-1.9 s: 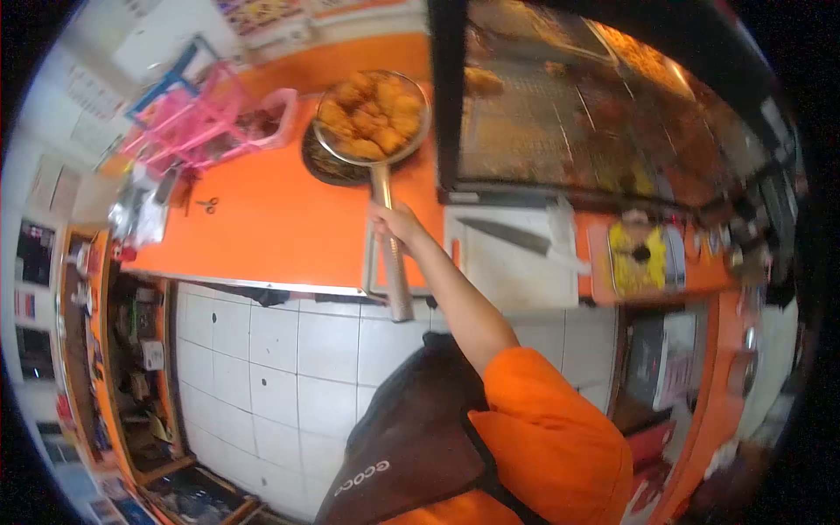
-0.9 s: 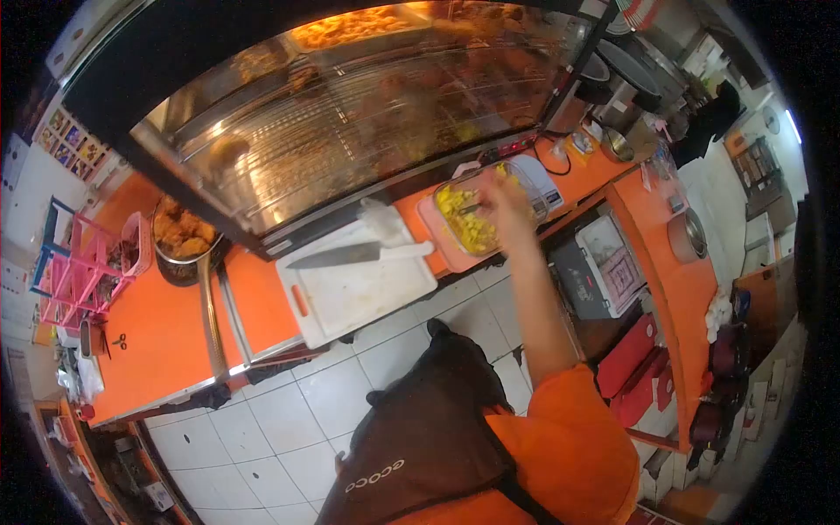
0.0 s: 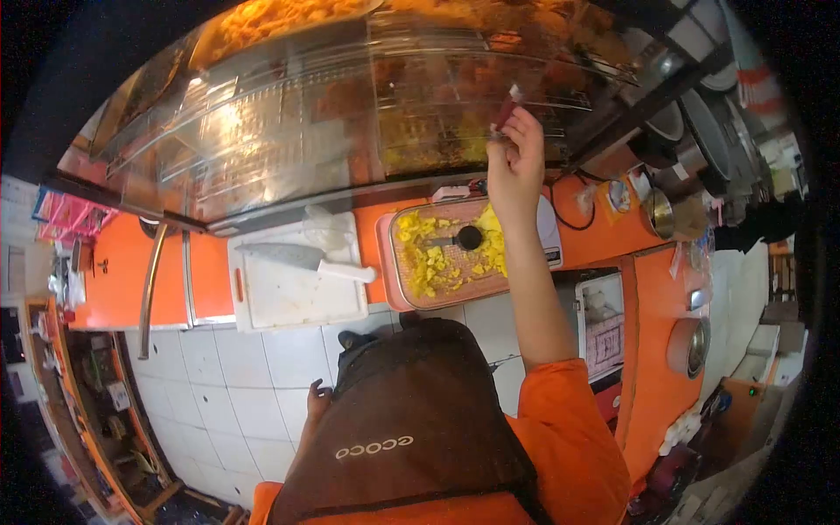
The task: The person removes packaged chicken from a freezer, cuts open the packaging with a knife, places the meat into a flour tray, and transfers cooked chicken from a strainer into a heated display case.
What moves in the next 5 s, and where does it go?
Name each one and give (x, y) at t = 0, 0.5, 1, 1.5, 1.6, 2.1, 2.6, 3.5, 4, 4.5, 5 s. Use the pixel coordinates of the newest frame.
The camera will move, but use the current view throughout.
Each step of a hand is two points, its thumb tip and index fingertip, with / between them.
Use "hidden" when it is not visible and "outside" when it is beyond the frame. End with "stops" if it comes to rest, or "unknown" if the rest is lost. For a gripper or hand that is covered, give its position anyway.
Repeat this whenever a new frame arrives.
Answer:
long-handled metal mesh strainer: (160, 236) (160, 236) (160, 236) (160, 236) (160, 236) (160, 236) (160, 236) (125, 280) (269, 368) (420, 322) (441, 309)
sliding glass display case door: (492, 105) (289, 128) stops
fried chicken piece: hidden hidden hidden hidden hidden hidden hidden hidden (207, 342) (401, 260) (503, 189)
left hand: (329, 390)/(319, 379) (293, 360)/(287, 352) (322, 249)/(316, 244) (282, 295)/(278, 294) (273, 303)/(268, 301) (246, 332)/(243, 330) (191, 297)/(205, 288) (177, 374)/(172, 360) (370, 486)/(350, 467) (437, 482)/(430, 460) (436, 473)/(429, 451)
right hand: (494, 141)/(513, 110) (405, 243)/(398, 232) (330, 240)/(322, 229) (288, 239)/(269, 247) (280, 246)/(264, 252) (235, 249)/(232, 255) (275, 240)/(266, 236) (431, 296)/(405, 289) (305, 334)/(293, 296) (407, 261)/(415, 226) (533, 187)/(535, 150)

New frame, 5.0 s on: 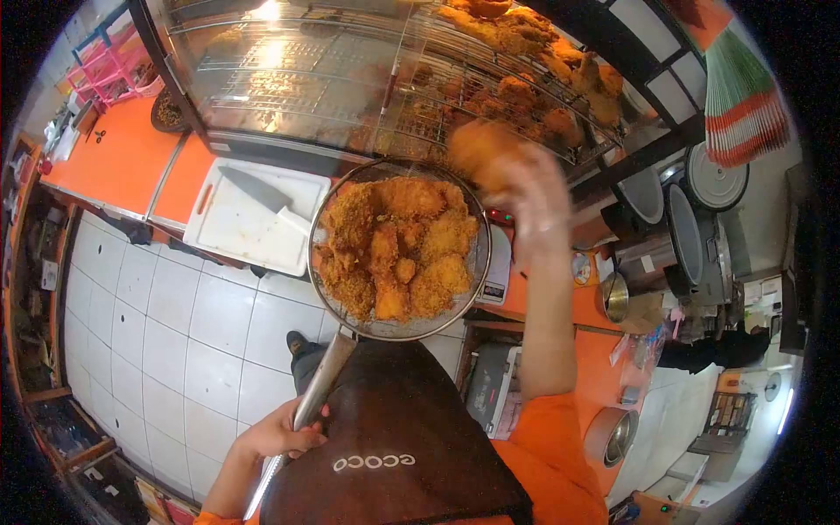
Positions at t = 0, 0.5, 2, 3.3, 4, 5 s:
fried chicken piece: (486, 154) (605, 88) (573, 69) (573, 69) hidden hidden
fried chicken piece: (409, 199) (409, 199) (597, 80) (592, 86) hidden hidden
fried chicken piece: (446, 198) (446, 198) (446, 198) (422, 205) (612, 96) (589, 78)
right hand: (511, 162)/(520, 145) (643, 76)/(634, 68) (640, 102)/(632, 92) (442, 202)/(439, 184) (641, 117)/(634, 115) (458, 220)/(447, 202)

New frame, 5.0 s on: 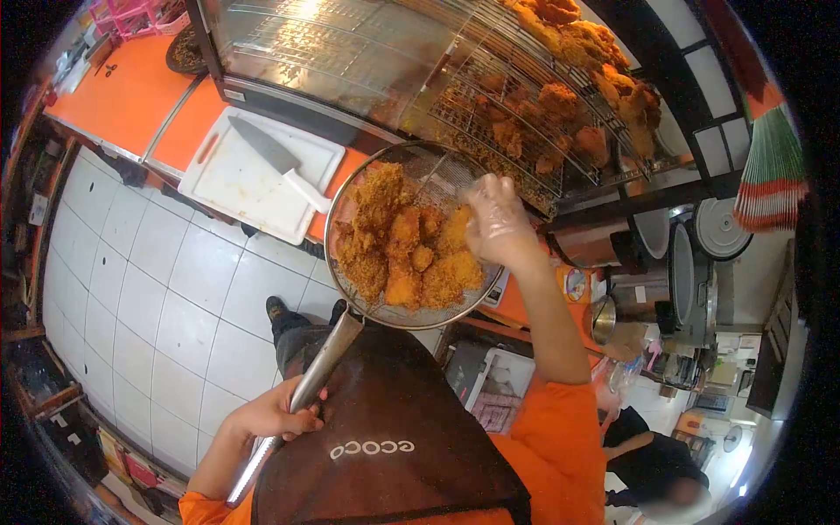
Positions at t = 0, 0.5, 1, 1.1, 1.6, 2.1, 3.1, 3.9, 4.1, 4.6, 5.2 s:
fried chicken piece: (458, 230) (547, 178) (589, 36) (564, 24) (564, 24) (564, 24) hidden hidden hidden hidden hidden
fried chicken piece: (377, 196) (377, 196) (377, 196) (377, 196) (360, 198) (455, 175) (594, 52) (594, 52) (594, 52) hidden hidden
fried chicken piece: hidden hidden (354, 239) (354, 239) (354, 239) (354, 239) (354, 239) (577, 158) (653, 136) (639, 110) (639, 110)
right hand: (481, 217)/(473, 196) (582, 183)/(585, 163) (623, 35)/(617, 25) (617, 39)/(610, 32) (386, 190)/(382, 154) (493, 166)/(501, 145) (439, 216)/(446, 199) (597, 178)/(596, 172) (675, 163)/(671, 157) (657, 157)/(658, 150) (449, 257)/(461, 231)

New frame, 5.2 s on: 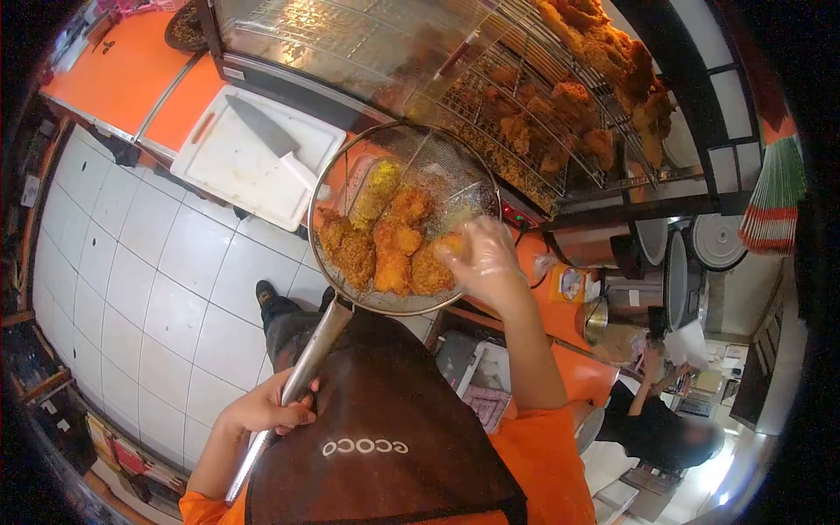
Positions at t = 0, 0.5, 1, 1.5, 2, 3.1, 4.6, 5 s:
long-handled metal mesh strainer: (395, 240) (392, 243) (381, 241) (386, 240) (397, 244) (379, 240) (375, 235) (402, 236)
fried chicken piece: (437, 264) (557, 112) (606, 33) (606, 33) hidden hidden hidden hidden
fried chicken piece: (349, 249) (349, 249) (349, 249) (349, 249) (349, 249) (349, 249) (349, 249) (345, 233)
right hand: (449, 250)/(462, 225) (607, 137)/(598, 117) (609, 44)/(613, 38) (413, 217)/(418, 190) (417, 218)/(425, 194) (536, 104)/(541, 87) (551, 35)/(564, 25) (343, 266)/(367, 209)

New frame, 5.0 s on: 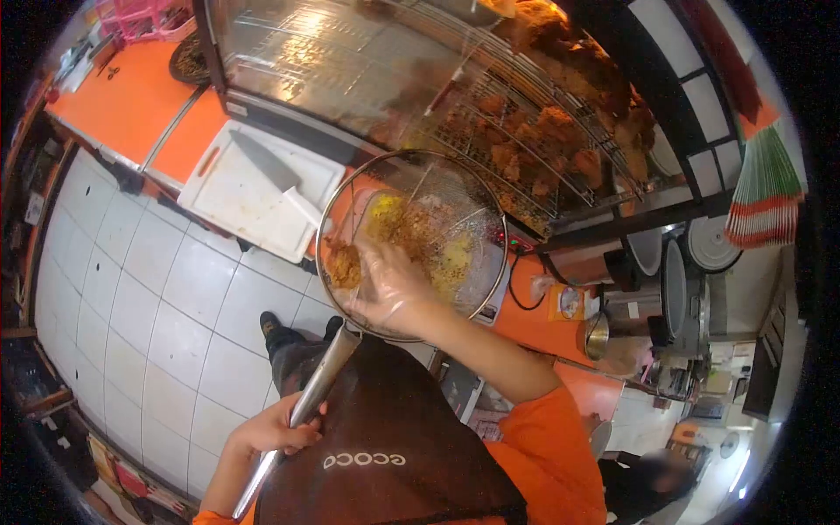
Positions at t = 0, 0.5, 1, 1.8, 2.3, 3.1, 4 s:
long-handled metal mesh strainer: (402, 266) (409, 269) (400, 271) (370, 251) (293, 220) (168, 187) (251, 266)
sliding glass display case door: (367, 66) (367, 66) (367, 66) (367, 66) (365, 56) (504, 127) (504, 127)
fried chicken piece: (348, 265) (429, 247) (647, 135) (639, 132) (639, 143) hidden hidden
left hand: (319, 441)/(324, 413) (322, 442)/(326, 413) (317, 441)/(324, 413) (298, 437)/(304, 406) (239, 419)/(239, 387) (114, 357)/(120, 326) (110, 409)/(130, 379)
right hand: (347, 296)/(368, 242) (446, 247)/(452, 230) (672, 148)/(666, 135) (647, 147)/(658, 147) (443, 116)/(438, 95) (440, 284)/(438, 282) (363, 355)/(378, 343)

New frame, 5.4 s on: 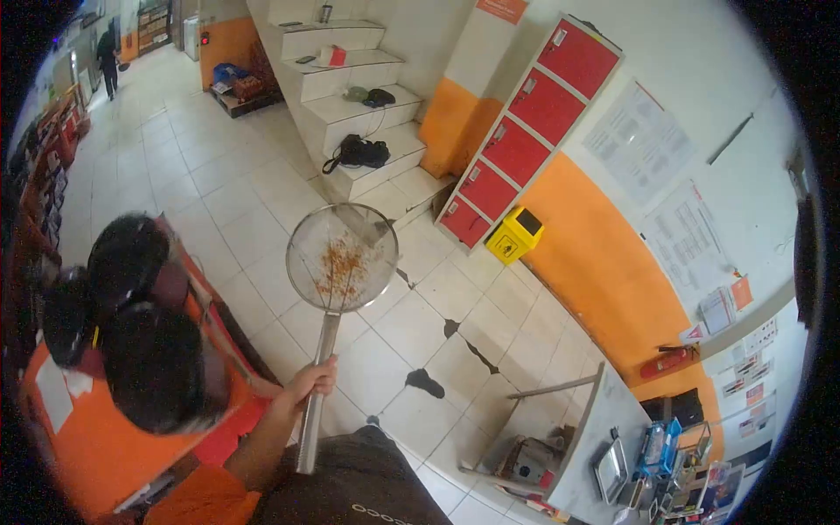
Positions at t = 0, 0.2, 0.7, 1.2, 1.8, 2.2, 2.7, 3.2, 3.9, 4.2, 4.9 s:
long-handled metal mesh strainer: (340, 276) (321, 210) (218, 173) (187, 129) (165, 105) (157, 89) (115, 96) (87, 93) (36, 133) hidden hidden
left hand: (332, 367)/(332, 365) (326, 282)/(326, 282) (236, 203)/(239, 204) (209, 140)/(209, 144) (177, 111)/(178, 112) (166, 96)/(166, 97) (133, 93)/(132, 98) (106, 88)/(106, 92) (96, 166)/(97, 173) (67, 174)/(67, 181) unknown
right hand: (438, 477)/(436, 482) (432, 427)/(430, 433) (411, 237)/(411, 238) (325, 201)/(329, 207) (263, 133)/(264, 141) (246, 126)/(250, 130) (185, 86)/(186, 90) (115, 80)/(114, 86) (56, 124)/(56, 125) (35, 140)/(34, 141) (29, 148)/(27, 148)

